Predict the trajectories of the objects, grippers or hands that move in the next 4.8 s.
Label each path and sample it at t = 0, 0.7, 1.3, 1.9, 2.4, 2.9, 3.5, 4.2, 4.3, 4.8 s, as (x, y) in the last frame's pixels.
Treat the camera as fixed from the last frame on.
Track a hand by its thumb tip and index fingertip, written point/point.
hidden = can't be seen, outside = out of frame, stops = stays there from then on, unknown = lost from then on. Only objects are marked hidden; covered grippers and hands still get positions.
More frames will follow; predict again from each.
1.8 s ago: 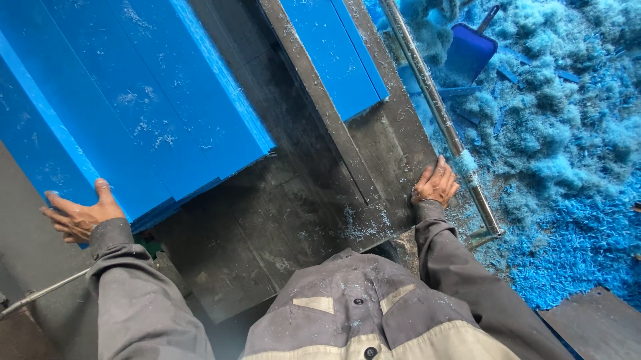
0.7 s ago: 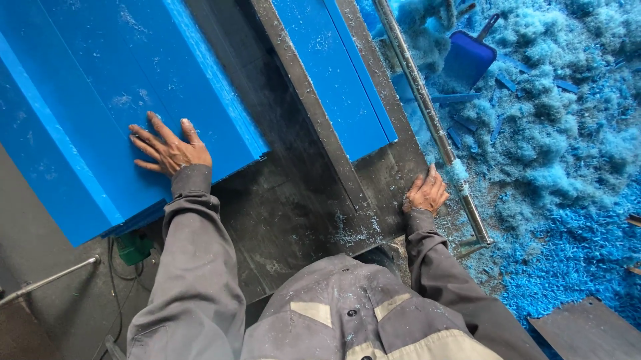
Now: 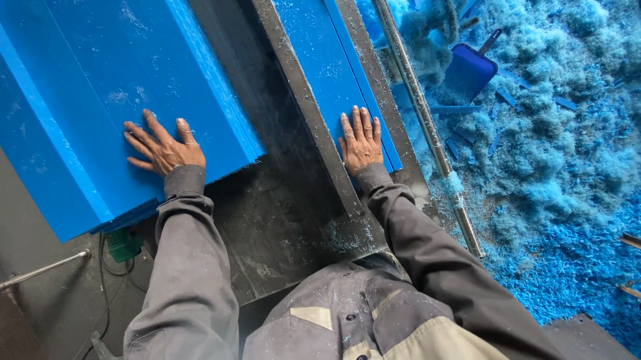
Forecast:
blue plastic board: (330, 78) (334, 103) (364, 168) (404, 227) (233, 138) (49, 114) (57, 94) stops
thin blue plastic strip: (362, 75) (365, 95) (347, 105) (347, 105) (347, 105) (347, 105) (347, 105) (427, 80) (433, 62) hidden
left hand: (179, 121)/(145, 113) (179, 121)/(145, 112) (179, 120)/(146, 112) (178, 118)/(143, 112) (55, 157)/outside (49, 157)/(14, 155) (81, 175)/(18, 177) (83, 179)/(37, 182) (81, 178)/(35, 180) (87, 174)/(36, 175)
right hand: (339, 138)/(342, 115) (350, 164)/(350, 143) (385, 238)/(385, 217) (460, 286)/(464, 283) (312, 199)/(317, 194) (123, 158)/(123, 138) (337, 148)/(345, 137) (428, 133)/(457, 114) (445, 128)/(458, 116) (356, 168)/(355, 165)

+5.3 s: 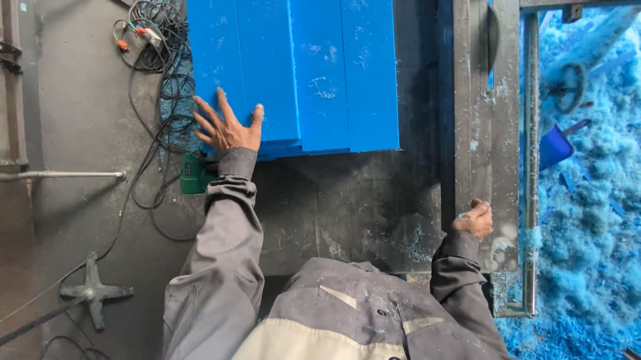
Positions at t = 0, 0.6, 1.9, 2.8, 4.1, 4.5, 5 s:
left hand: (262, 107)/(218, 89) (260, 107)/(226, 92) (406, 125)/(397, 94) (413, 126)/(399, 95) stops

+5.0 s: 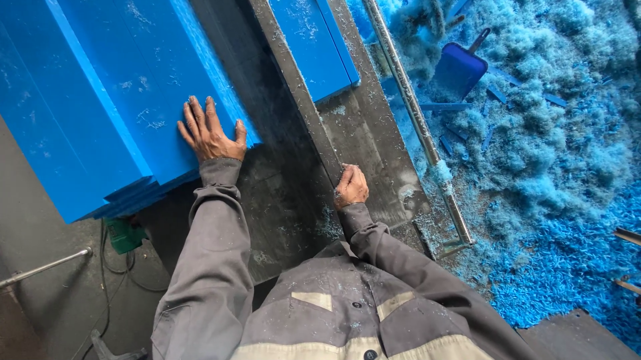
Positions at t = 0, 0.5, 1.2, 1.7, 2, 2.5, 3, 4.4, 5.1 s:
blue plastic board: (307, 40) (307, 40) (316, 56) (321, 60) (322, 74) (329, 87) (343, 118) (363, 139) (391, 208)
left hand: (241, 123)/(209, 98) (238, 124)/(210, 99) (330, 125)/(321, 101) (342, 115)/(330, 89) (344, 112)/(327, 86) (362, 136)/(339, 122) (373, 173)/(361, 158) (404, 249)/(394, 243) (399, 236)/(396, 220)
right hand: (349, 169)/(342, 168) (347, 169)/(343, 167) (341, 140)/(338, 123) (356, 157)/(344, 137) (362, 174)/(349, 153) (373, 196)/(360, 176) (402, 219)/(397, 213) (384, 223)/(413, 187) (429, 279)/(446, 249)

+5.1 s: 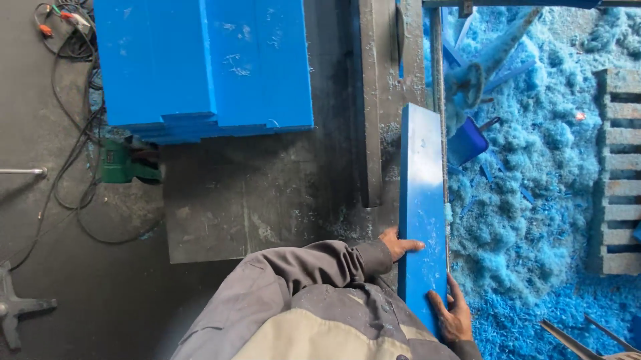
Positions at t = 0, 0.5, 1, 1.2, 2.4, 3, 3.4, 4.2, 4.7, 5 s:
blue plastic board: (425, 220) (270, 52) (224, 15) (221, 14) (232, 19) stops
left hand: (419, 248)/(414, 236) (268, 116)/(251, 83) (229, 85)/(215, 49) (230, 89)/(214, 51) (281, 87)/(257, 55) (285, 96)/(258, 57) stops
right hand: (431, 294)/(448, 274) (293, 125)/(310, 105) (266, 122)/(264, 91) (246, 61)/(252, 29) (367, 183)/(385, 165) stops

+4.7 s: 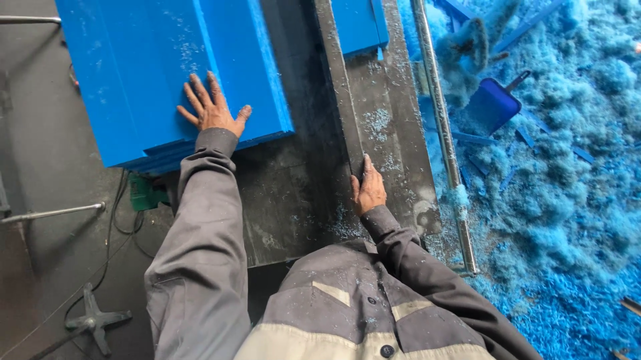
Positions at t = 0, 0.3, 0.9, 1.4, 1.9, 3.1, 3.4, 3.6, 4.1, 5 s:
blue plastic board: (356, 24) (356, 24) (356, 24) (356, 24) (356, 24) (382, 67) (378, 77) (378, 78) (380, 98) (387, 162)
thin blue plastic strip: (380, 20) (380, 20) (380, 20) (380, 20) (380, 20) (380, 20) (380, 20) (380, 20) (380, 20) (477, 83)
left hand: (248, 108)/(209, 75) (249, 109)/(211, 76) (249, 108)/(211, 76) (249, 107)/(211, 75) (250, 107)/(211, 75) (372, 120)/(367, 94) (378, 117)/(368, 94) (382, 127)/(368, 110) (394, 159)/(378, 143) (387, 220)/(381, 208)
right hand: (351, 177)/(366, 156) (352, 177)/(367, 156) (351, 177)/(367, 156) (351, 178)/(367, 156) (352, 177)/(367, 157) (377, 175)/(370, 156) (381, 190)/(372, 170) (382, 199)/(374, 179) (389, 220)/(380, 204) (463, 164)/(468, 161)

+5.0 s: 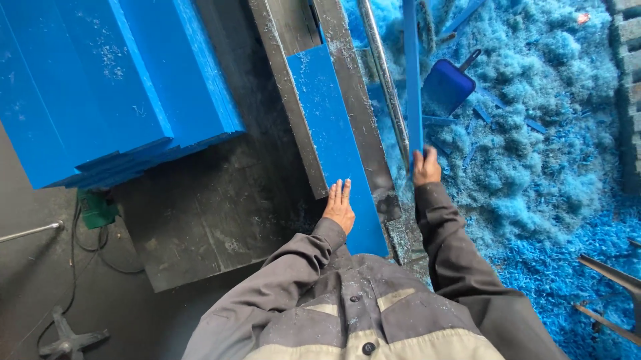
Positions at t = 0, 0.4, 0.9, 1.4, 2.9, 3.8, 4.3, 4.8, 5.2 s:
blue plastic board: (338, 155) (336, 151) (344, 177) (303, 174) (146, 15) stops
thin blue plastic strip: (413, 70) (411, 32) hidden hidden hidden hidden hidden hidden hidden
left hand: (349, 211)/(342, 200) (340, 234)/(335, 228) (318, 234)/(317, 228) (193, 200)/(194, 190) (132, 105)/(94, 83) (164, 89)/(130, 71) stops
right hand: (414, 149)/(419, 146) (360, 217)/(382, 194) (350, 262)/(377, 218) (308, 269)/(341, 221) (314, 170)/(321, 153) (309, 173)/(319, 151) stops

